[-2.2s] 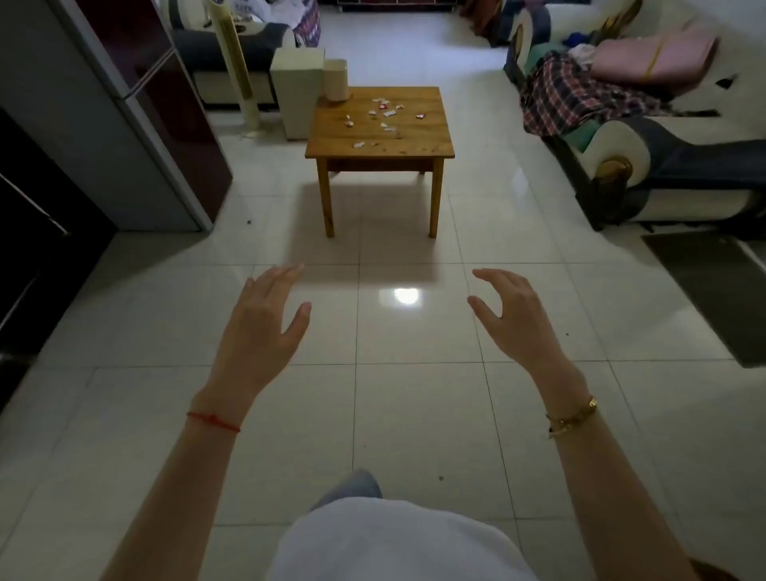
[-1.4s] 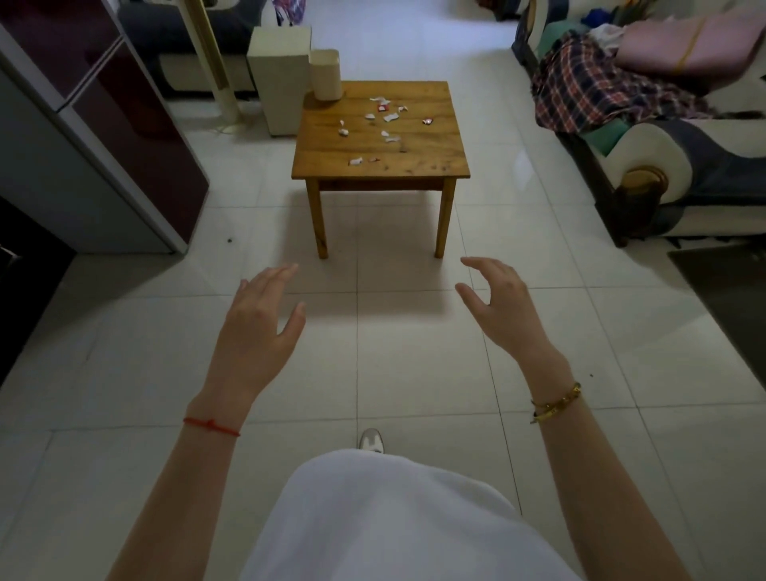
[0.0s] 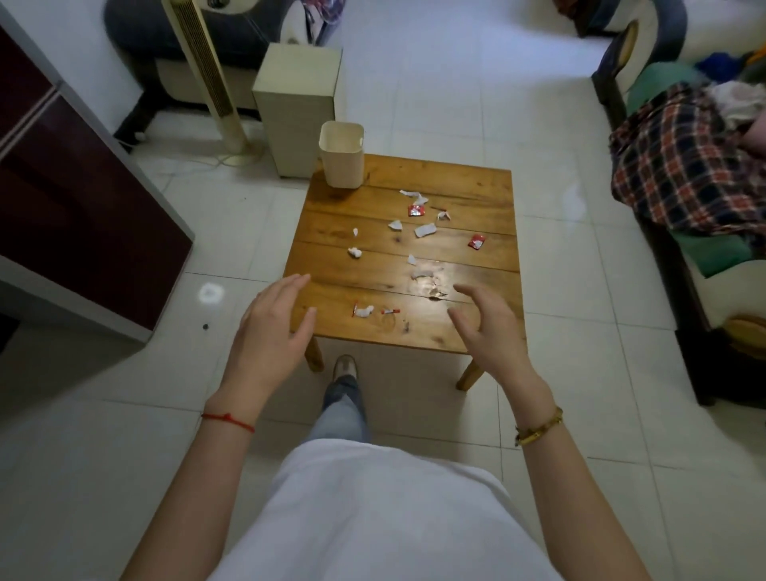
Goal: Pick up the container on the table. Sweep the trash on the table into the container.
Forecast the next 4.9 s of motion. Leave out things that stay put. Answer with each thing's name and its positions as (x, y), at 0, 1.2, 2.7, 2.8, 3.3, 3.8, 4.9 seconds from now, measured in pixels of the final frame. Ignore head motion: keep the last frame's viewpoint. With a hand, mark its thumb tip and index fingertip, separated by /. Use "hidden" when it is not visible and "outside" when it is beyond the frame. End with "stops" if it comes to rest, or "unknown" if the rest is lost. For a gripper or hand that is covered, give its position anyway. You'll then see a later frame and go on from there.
cream plastic container: (342, 153) (342, 147) (360, 296) (365, 316) (376, 373) (365, 374) (367, 373)
small bent white paper scrap: (364, 311) (364, 311) (364, 311) (364, 311) (364, 311) (364, 311) (356, 379)
thin red wrapper strip: (356, 308) (356, 308) (356, 308) (356, 308) (356, 308) (356, 308) (348, 374)
left hand: (313, 309)/(307, 275) (327, 136)/(317, 135) (334, 290)/(337, 298) (339, 312)/(339, 319) (351, 376)/(355, 381) (346, 378)/(345, 376) (347, 378)/(345, 376)
right hand: (451, 309)/(454, 288) (392, 149)/(395, 143) (421, 280)/(423, 270) (420, 290)/(422, 279) (395, 305)/(395, 292) (377, 332)/(376, 316) (361, 375)/(354, 360)

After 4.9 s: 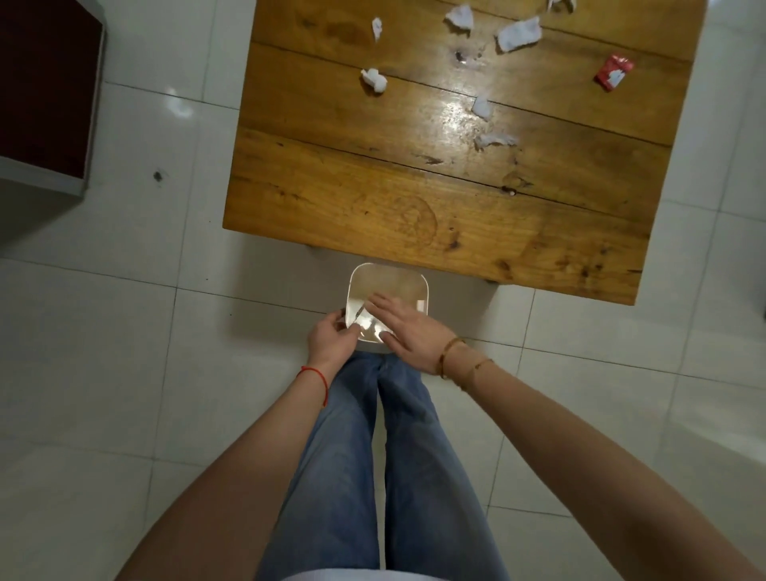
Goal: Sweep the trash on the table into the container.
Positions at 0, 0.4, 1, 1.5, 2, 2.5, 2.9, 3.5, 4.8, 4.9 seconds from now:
cream plastic container: (387, 302) (422, 342) (627, 403) outside outside outside outside outside (692, 114) (690, 115)
short red wrapper strip: hidden (415, 332) (588, 368) outside outside outside outside (762, 98) hidden hidden
thin red wrapper strip: (359, 314) (384, 331) (561, 362) outside outside outside outside (758, 130) (661, 150) (660, 151)
red candy wrapper: (614, 72) (614, 72) (614, 72) (614, 72) (614, 72) (614, 72) (614, 72) (614, 72) (694, 118) (691, 118)
left hand: (358, 326)/(355, 316) (383, 364)/(381, 349) (595, 404)/(554, 362) outside outside outside outside outside (710, 140)/(680, 152) (708, 141)/(677, 154)
right hand: (381, 329)/(371, 299) (465, 341)/(468, 309) (726, 468)/(740, 432) outside outside outside outside outside outside (600, 7)/outside

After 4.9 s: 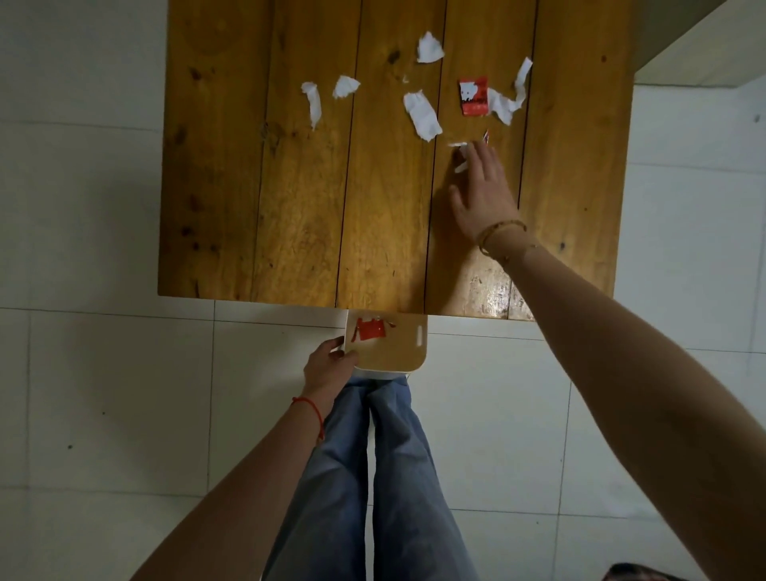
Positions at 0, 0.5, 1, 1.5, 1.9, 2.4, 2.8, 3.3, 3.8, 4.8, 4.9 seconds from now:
cream plastic container: (385, 341) (377, 339) (377, 335) (375, 333) (363, 334) (355, 331) (349, 332) (347, 357) (364, 398) outside outside
red candy wrapper: (371, 328) (365, 322) (358, 320) (358, 318) (344, 321) (333, 316) (326, 317) (334, 353) (347, 384) outside outside
curled white paper scrap: (461, 156) (360, 295) hidden hidden hidden hidden hidden hidden hidden hidden hidden
thin red wrapper strip: (486, 140) (366, 277) hidden hidden hidden hidden hidden hidden hidden hidden hidden
large white paper scrap: (423, 115) (423, 115) (420, 109) (349, 255) hidden hidden hidden hidden hidden hidden hidden
small white paper scrap: (346, 86) (346, 86) (346, 86) (346, 86) (346, 86) (351, 80) (323, 178) hidden hidden hidden hidden
narrow white paper scrap: (312, 103) (312, 103) (312, 103) (312, 103) (312, 103) (312, 103) (301, 190) hidden hidden hidden hidden
left hand: (353, 356)/(348, 342) (352, 347)/(347, 335) (344, 345)/(337, 331) (342, 345)/(337, 330) (329, 343)/(323, 332) (321, 341)/(317, 329) (317, 342)/(312, 329) (317, 374)/(311, 363) (304, 426)/(307, 388) outside outside
right hand: (454, 187)/(473, 145) (378, 335)/(365, 295) (413, 173)/(423, 126) (372, 301)/(364, 261) (359, 282)/(353, 243) (320, 123)/(327, 81) (311, 230)/(305, 189) (348, 377)/(342, 344) (424, 427)/(438, 379) outside outside

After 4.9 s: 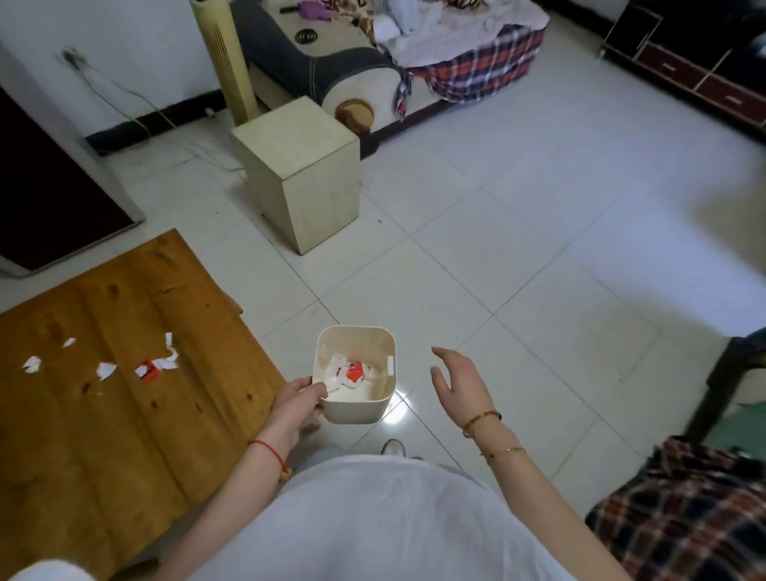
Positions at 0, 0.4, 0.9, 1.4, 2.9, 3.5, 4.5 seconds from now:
cream plastic container: (354, 371) (366, 291) (303, 191) (239, 195) (254, 298) (250, 298) (250, 256)
red candy wrapper: (354, 371) (365, 292) (300, 193) (238, 201) (256, 306) (249, 304) hidden
red candy wrapper: (146, 371) (146, 371) (146, 371) (146, 371) (176, 355) hidden (249, 266)
long twisted white paper strip: (168, 357) (168, 357) (168, 357) (168, 357) (173, 337) (209, 325) hidden
left hand: (325, 392)/(325, 382) (341, 309)/(344, 304) (288, 213)/(290, 210) (242, 209)/(239, 222) (268, 300)/(272, 313) (267, 298)/(270, 311) (267, 257)/(273, 277)
right hand: (436, 368)/(435, 349) (428, 283)/(425, 272) (341, 166)/(336, 163) (241, 150)/(231, 152) (194, 328)/(176, 347) (203, 306)/(191, 323) (229, 232)/(216, 241)

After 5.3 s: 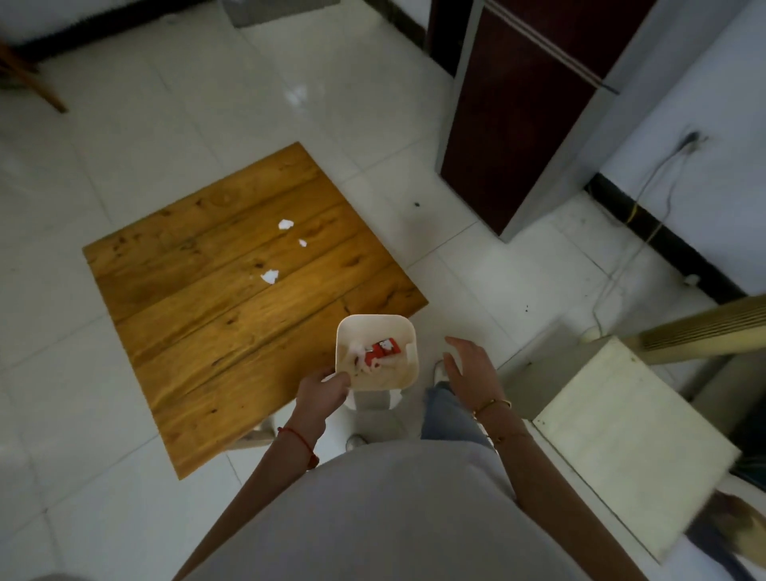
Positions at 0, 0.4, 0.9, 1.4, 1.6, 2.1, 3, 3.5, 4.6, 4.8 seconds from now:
cream plastic container: (376, 357) (456, 270) (491, 182) (423, 117) (391, 86) (355, 95) (365, 165) (366, 197) (365, 202) (366, 204)
red candy wrapper: (383, 350) (489, 240) (535, 133) (444, 60) (407, 22) (357, 30) (352, 117) (351, 166) (350, 174) (348, 176)
tiny white paper scrap: (302, 242) (302, 242) (302, 242) (302, 242) (302, 242) (302, 242) (302, 242) (302, 242) (325, 231) (359, 207)
left hand: (350, 383)/(352, 376) (430, 289)/(433, 290) (473, 203)/(474, 199) (415, 136)/(414, 137) (388, 102)/(387, 107) (366, 106)/(360, 115) (383, 163)/(383, 178) (381, 198)/(384, 212) (382, 204)/(382, 219) (381, 204)/(382, 219)
right hand: (446, 354)/(447, 338) (521, 265)/(518, 255) (549, 170)/(542, 166) (465, 93)/(459, 97) (423, 64)/(416, 71) (345, 61)/(334, 68) (310, 157)/(297, 167) (302, 211)/(285, 221) (333, 209)/(322, 225) (361, 187)/(356, 206)

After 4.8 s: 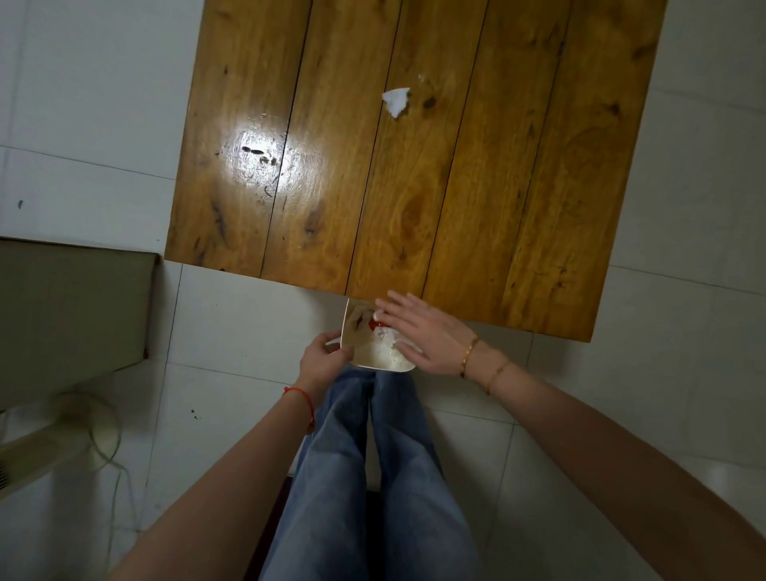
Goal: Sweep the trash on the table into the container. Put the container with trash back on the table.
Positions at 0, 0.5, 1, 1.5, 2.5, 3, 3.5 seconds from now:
cream plastic container: (381, 335) (384, 328) (384, 329) (369, 348) (422, 332) (357, 106) (344, 26)
red candy wrapper: (390, 317) (388, 312) (387, 312) (376, 340) (439, 320) (377, 89) (366, 9)
triangular white paper scrap: (396, 101) (396, 101) (379, 191) (381, 329) hidden hidden hidden
left hand: (352, 349)/(342, 335) (356, 338)/(343, 327) (359, 337)/(343, 329) (343, 369)/(329, 357) (359, 369)/(355, 338) (300, 132)/(302, 118) (292, 45)/(299, 49)
right hand: (394, 343)/(378, 310) (410, 149)/(418, 110) (390, 229)/(385, 191) (392, 357)/(385, 323) (478, 352)/(466, 382) (421, 122)/(407, 157) (395, 42)/(382, 67)

